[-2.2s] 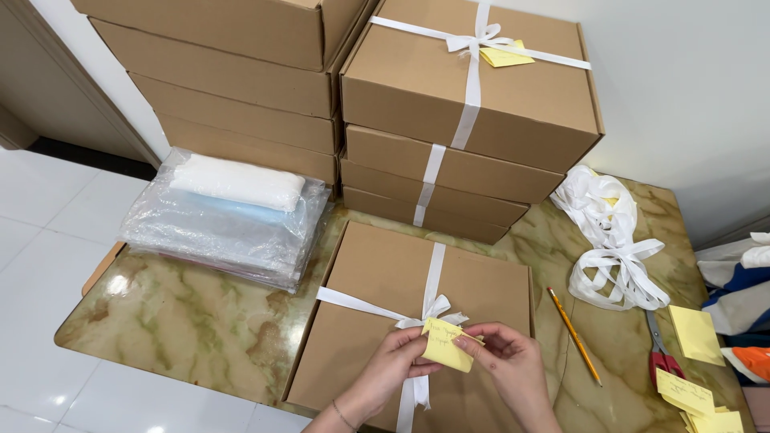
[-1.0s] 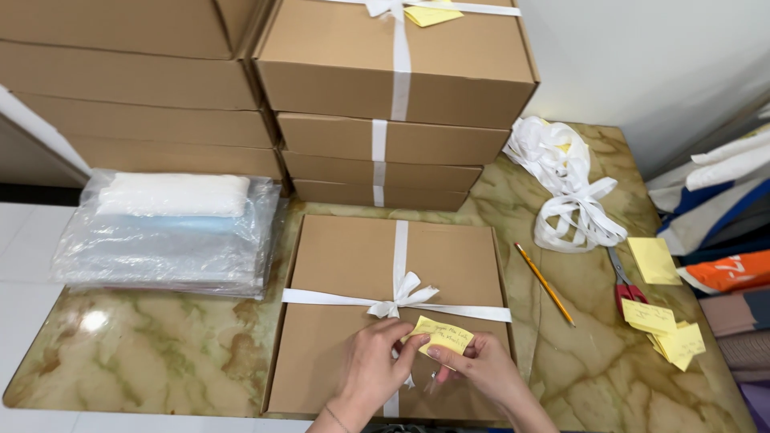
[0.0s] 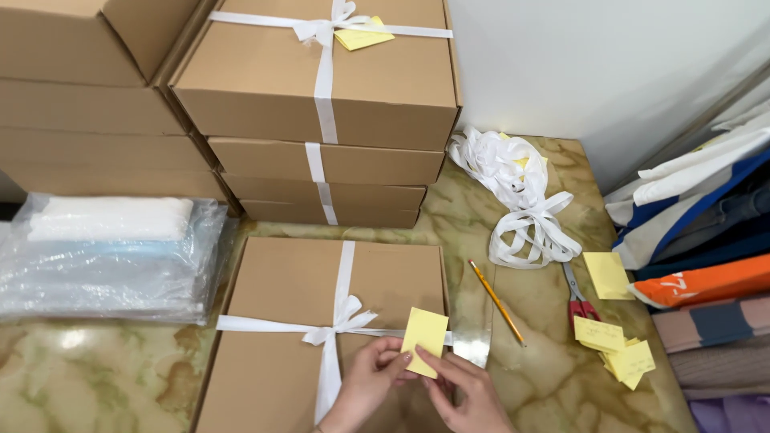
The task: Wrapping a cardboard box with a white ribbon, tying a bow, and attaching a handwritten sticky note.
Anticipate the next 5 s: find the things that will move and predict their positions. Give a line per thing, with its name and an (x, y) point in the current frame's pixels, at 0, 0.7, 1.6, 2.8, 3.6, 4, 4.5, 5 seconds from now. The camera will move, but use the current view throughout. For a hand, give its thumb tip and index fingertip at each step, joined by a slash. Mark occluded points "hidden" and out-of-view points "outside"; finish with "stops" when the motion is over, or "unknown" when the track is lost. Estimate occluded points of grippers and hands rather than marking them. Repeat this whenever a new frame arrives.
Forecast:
yellow sticky note: (425, 342) (379, 371) (378, 385) stops
yellow pencil: (497, 302) (495, 293) (447, 357) (425, 363) (430, 360) (426, 365) (423, 377) (423, 380)
left hand: (410, 355)/(414, 348) (348, 395)/(373, 347) (370, 407)/(358, 386) (371, 397)/(348, 402) (370, 402)/(348, 407) (372, 403)/(349, 407) (371, 403)/(346, 389) (371, 403)/(347, 396)
right hand: (428, 379)/(417, 349) (498, 306)/(512, 314) (395, 349)/(399, 356) (363, 363)/(388, 380) (367, 374)/(375, 369) (366, 375)/(377, 379) (363, 379)/(387, 391) (364, 379)/(389, 391)

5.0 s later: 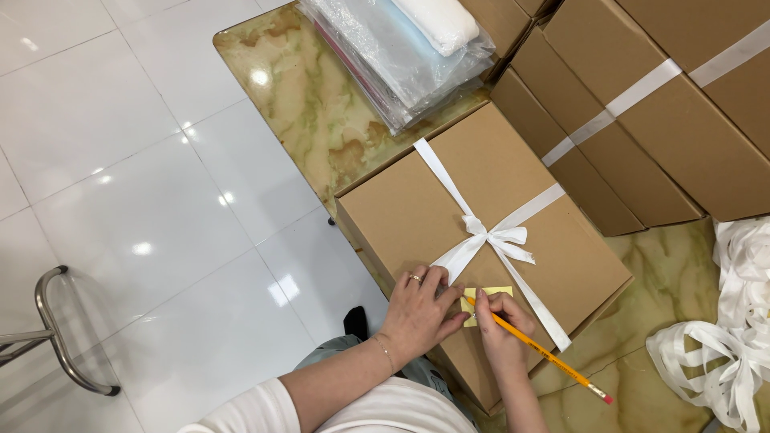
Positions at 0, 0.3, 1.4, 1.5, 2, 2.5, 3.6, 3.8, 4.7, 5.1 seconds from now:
yellow pencil: (538, 349) (536, 348) (540, 351) (540, 352) (542, 351) (542, 355) (559, 347) stops
right hand: (481, 294)/(494, 323) (479, 293)/(490, 322) (487, 293)/(498, 324) (489, 294)/(499, 325) (491, 293)/(499, 323) (495, 294)/(502, 325) (499, 289)/(511, 321) stops

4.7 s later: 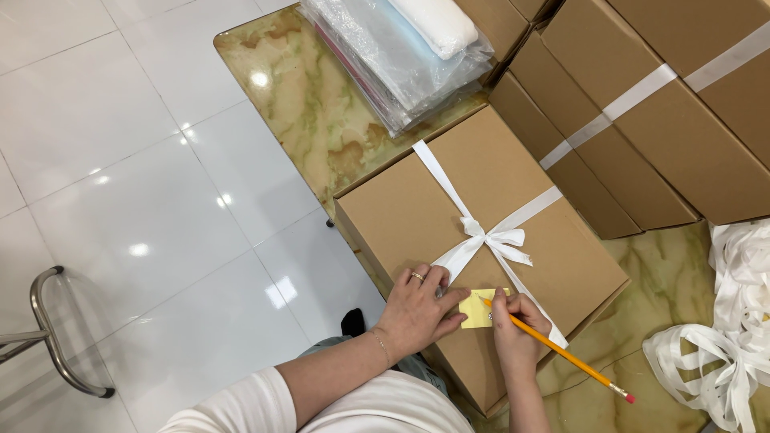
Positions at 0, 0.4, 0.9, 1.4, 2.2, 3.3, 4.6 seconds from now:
right hand: (501, 292)/(512, 325) (501, 291)/(511, 323) (507, 292)/(515, 324) (508, 292)/(517, 324) (513, 302)/(521, 327) (512, 287)/(521, 321) (520, 287)/(524, 321)

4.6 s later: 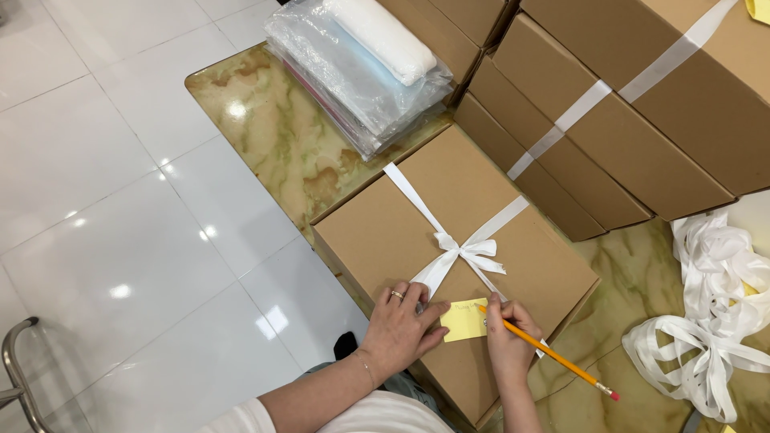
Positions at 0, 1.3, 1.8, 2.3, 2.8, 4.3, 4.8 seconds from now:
yellow pencil: (546, 350) (552, 352) (550, 355) (552, 356) (549, 356) (515, 368) (521, 369)
right hand: (497, 297)/(503, 329) (504, 300)/(506, 329) (505, 299)/(504, 329) (508, 301)/(508, 329) (506, 305)/(508, 333) (461, 314)/(473, 345) (469, 314)/(479, 347)

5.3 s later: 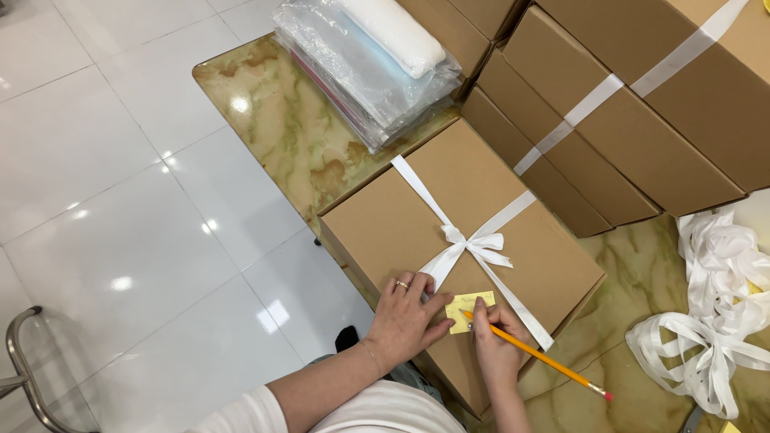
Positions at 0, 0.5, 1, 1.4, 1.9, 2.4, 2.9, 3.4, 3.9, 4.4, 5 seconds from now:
yellow pencil: (537, 355) (533, 354) (533, 357) (535, 359) (543, 360) (542, 354) (542, 356) (542, 358) (544, 359) (544, 360) (552, 359)
right hand: (479, 302)/(491, 335) (480, 303)/(491, 335) (482, 304)/(491, 336) (487, 308)/(496, 337) (492, 302)/(498, 336) (488, 300)/(498, 334) (494, 301)/(501, 333) (496, 305)/(503, 336) (498, 310)/(506, 336) (497, 310)/(507, 338) (506, 307)/(512, 335)

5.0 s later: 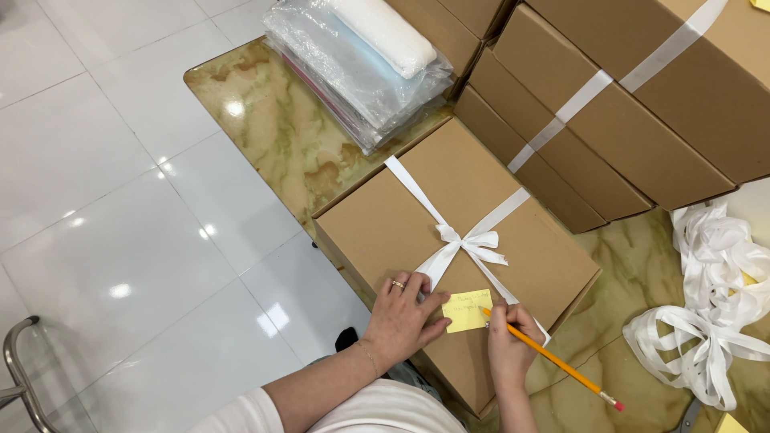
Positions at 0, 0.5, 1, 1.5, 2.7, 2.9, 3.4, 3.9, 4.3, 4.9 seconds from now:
yellow sticky note: (467, 310) (466, 309) (466, 309) (466, 310) (466, 280) (462, 282) (462, 288) (458, 276) (457, 271) (466, 266)
yellow pencil: (550, 357) (551, 356) (548, 356) (548, 360) (569, 337) (577, 340) (584, 346) stops
left hand: (447, 320)/(442, 299) (446, 319)/(441, 298) (446, 319)/(443, 297) (448, 321)/(444, 298) (467, 292)/(468, 271) (469, 302)/(466, 276) (453, 298)/(458, 279) (447, 288)/(452, 267) (455, 284)/(445, 268) (456, 274)/(449, 257)
right hand: (503, 306)/(510, 334) (504, 303)/(509, 333) (503, 306)/(509, 334) (508, 306)/(512, 335) (560, 346)/(571, 355) (561, 347)/(587, 351) (460, 337)/(462, 308) (463, 307)/(463, 282) (463, 298)/(469, 274) (493, 318)/(487, 305)

